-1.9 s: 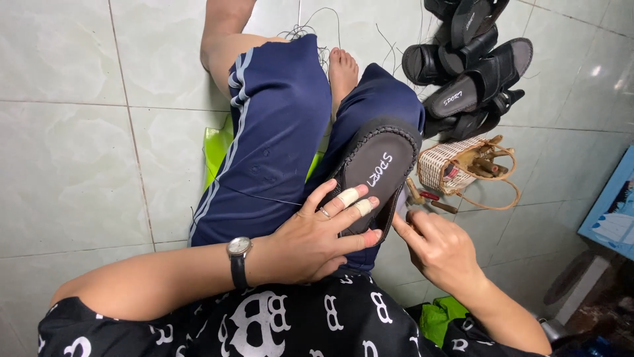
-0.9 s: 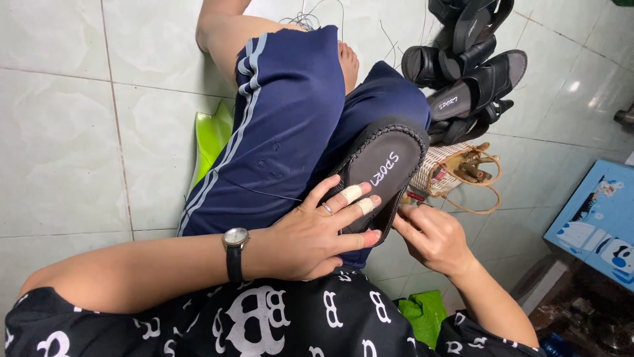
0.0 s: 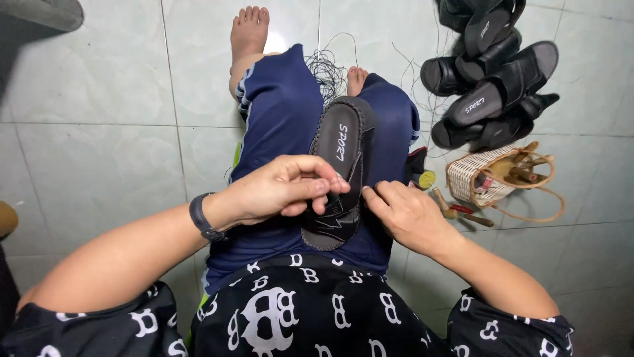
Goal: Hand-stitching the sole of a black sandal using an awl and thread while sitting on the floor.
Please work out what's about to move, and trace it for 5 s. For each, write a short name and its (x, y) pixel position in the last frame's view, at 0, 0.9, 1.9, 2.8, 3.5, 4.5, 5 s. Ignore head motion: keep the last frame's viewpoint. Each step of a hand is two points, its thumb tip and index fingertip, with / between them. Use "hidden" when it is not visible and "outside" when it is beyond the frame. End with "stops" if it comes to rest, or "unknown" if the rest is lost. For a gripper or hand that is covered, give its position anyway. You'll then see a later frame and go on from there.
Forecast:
black SPORT sandal: (339, 171) (348, 175) (348, 175) (348, 175) (348, 175) (345, 190) (342, 234)
black stitching thread: hidden (366, 203) (331, 187) (368, 200) (269, 168) hidden hidden
left hand: (326, 184)/(335, 187) (285, 167)/(309, 155) (383, 244)/(384, 242) (294, 203)/(298, 195) (249, 130)/(245, 138) (326, 231)/(321, 228) (342, 266)/(347, 256)
right hand: (375, 199)/(364, 186) (428, 228)/(398, 203) (361, 222)/(351, 218) (501, 127)/(485, 122) (368, 206)/(353, 187) (373, 218)/(365, 205) (388, 232)/(372, 228)

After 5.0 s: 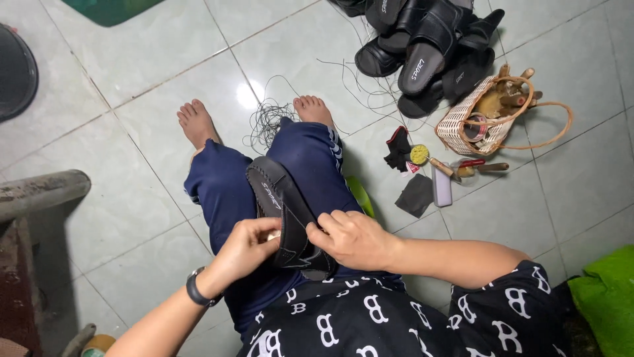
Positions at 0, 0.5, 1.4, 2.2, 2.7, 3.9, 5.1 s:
black SPORT sandal: (287, 216) (251, 195) (251, 195) (221, 187) (210, 185) stops
wooden-handled awl: hidden hidden (298, 235) (259, 226) hidden hidden hidden
black stitching thread: hidden hidden (264, 211) hidden hidden hidden (240, 218)
left hand: (283, 244)/(290, 235) (224, 211)/(232, 192) (195, 201)/(197, 190) (214, 237)/(200, 207) (212, 228)/(202, 222) (187, 232)/(183, 216) (200, 205)/(208, 201)
right hand: (322, 231)/(309, 222) (334, 223)/(305, 213) (298, 232)/(299, 210) (250, 227)/(234, 209) (226, 228)/(220, 211) (232, 220)/(227, 212) (287, 233)/(258, 212)

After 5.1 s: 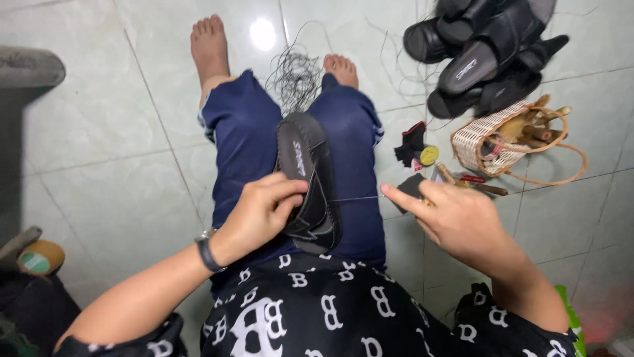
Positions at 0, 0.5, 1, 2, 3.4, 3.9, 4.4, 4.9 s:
black SPORT sandal: (307, 180) (319, 177) (317, 176) (320, 173) (325, 167) (334, 164) stops
black stitching thread: (355, 198) (346, 199) (363, 181) hidden hidden (379, 188) (373, 188) (370, 198)
left hand: (297, 200)/(307, 193) (298, 186)/(308, 183) (269, 180)/(279, 159) (327, 217)/(321, 184) (292, 185)/(300, 162) (288, 185)/(297, 164) (296, 187)/(303, 174) (288, 190)/(295, 175)
right hand: (415, 202)/(379, 185) (367, 217)/(360, 216) (454, 164)/(451, 154) (366, 200)/(341, 183) (381, 230)/(359, 227) (414, 197)/(405, 169) (404, 187)/(385, 179) (380, 210)/(374, 217)

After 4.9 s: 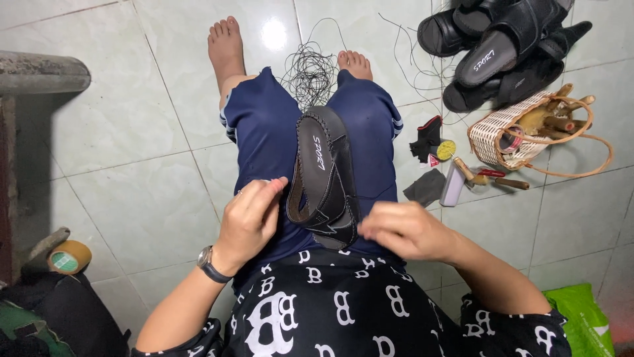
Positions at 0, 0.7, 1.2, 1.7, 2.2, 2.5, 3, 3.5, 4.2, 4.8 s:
black SPORT sandal: (325, 177) (325, 177) (325, 177) (341, 173) (339, 171) (331, 169) (322, 162) (343, 175) (332, 170) (335, 171)
wooden-handled awl: hidden hidden (516, 211) (368, 214) (366, 219) (386, 194) (434, 207) hidden hidden hidden
black stitching thread: (359, 210) (355, 196) (288, 177) (285, 169) (282, 161) (280, 157) (261, 159) hidden hidden (355, 201)
left hand: (276, 191)/(285, 178) (276, 194)/(286, 183) (214, 168)/(221, 132) (319, 206)/(326, 195) (300, 178)/(303, 194) (271, 141)/(267, 138) (333, 206)/(329, 174) (339, 246)/(343, 207) (308, 207)/(304, 197) (322, 195)/(336, 175)
right hand: (366, 224)/(360, 231) (375, 203)/(367, 197) (534, 207)/(537, 203) (365, 193)/(347, 172) (362, 195)/(346, 173) (367, 199)/(349, 174) (360, 193)/(344, 177) (368, 213)/(361, 195) (369, 200)/(357, 184) (401, 215)/(380, 189)

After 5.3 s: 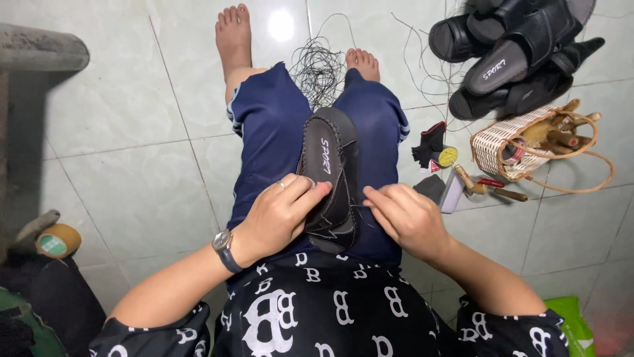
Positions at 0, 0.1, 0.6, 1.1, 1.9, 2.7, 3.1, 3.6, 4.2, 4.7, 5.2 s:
wooden-handled awl: hidden hidden (382, 219) (381, 222) (381, 228) (390, 197) hidden hidden hidden (577, 220) (360, 221)
black stitching thread: (358, 205) (358, 205) (361, 203) hidden hidden hidden hidden hidden hidden (277, 183) (270, 176)
left hand: (315, 194)/(328, 186) (312, 193)/(323, 185) (310, 194)/(314, 191) (288, 191)/(298, 184) (334, 217)/(337, 231) (336, 224)/(321, 183) (351, 211)/(343, 181) (329, 200)/(333, 195) (313, 186)/(329, 168) (182, 150)/(192, 129) (297, 201)/(306, 216)
right hand: (369, 208)/(363, 199) (372, 217)/(367, 214) (376, 224)/(372, 203) (436, 218)/(434, 218) (377, 205)/(361, 182) (379, 202)/(356, 187) (361, 197)/(349, 180) (364, 199)/(360, 184) (376, 242)/(353, 239) (588, 217)/(614, 232) (362, 194)/(340, 178)

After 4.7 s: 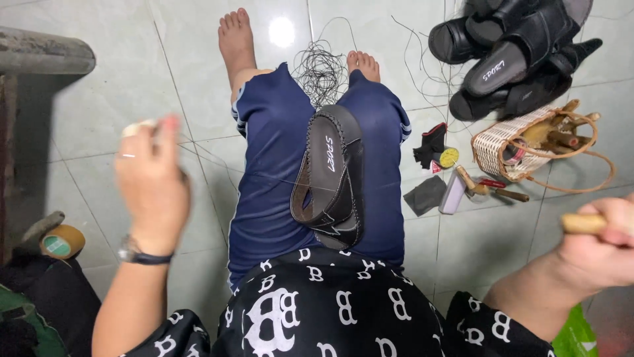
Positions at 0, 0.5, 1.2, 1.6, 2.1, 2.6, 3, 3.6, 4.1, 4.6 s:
black SPORT sandal: (330, 177) (326, 179) (318, 178) (318, 174) (329, 169) (329, 167) (318, 171) (329, 177) (329, 179) (333, 181)
wooden-handled awl: (582, 224) (357, 219) (373, 194) hidden hidden hidden hidden hidden (420, 239) (386, 206)
black stitching thread: (272, 178) (265, 172) (257, 163) (257, 163) (257, 163) (294, 175) (324, 185) (368, 199) (366, 203) (362, 200)
left hand: (178, 143)/(188, 122) (293, 197)/(301, 213) (333, 222)/(324, 180) (340, 211)/(330, 187) (325, 253)/(328, 210) (328, 248)/(328, 201) (315, 197)/(327, 191) (313, 193)/(333, 170) (309, 199)/(324, 181) (314, 190)/(302, 184)
right hand: (593, 221)/(621, 237) (359, 192)/(337, 176) (365, 194)/(339, 183) (349, 199)/(336, 184) (368, 202)/(352, 184) (368, 191)/(358, 184) (363, 191)/(353, 175) (434, 227)/(385, 202) (399, 236)/(402, 232) (378, 204)/(367, 179)

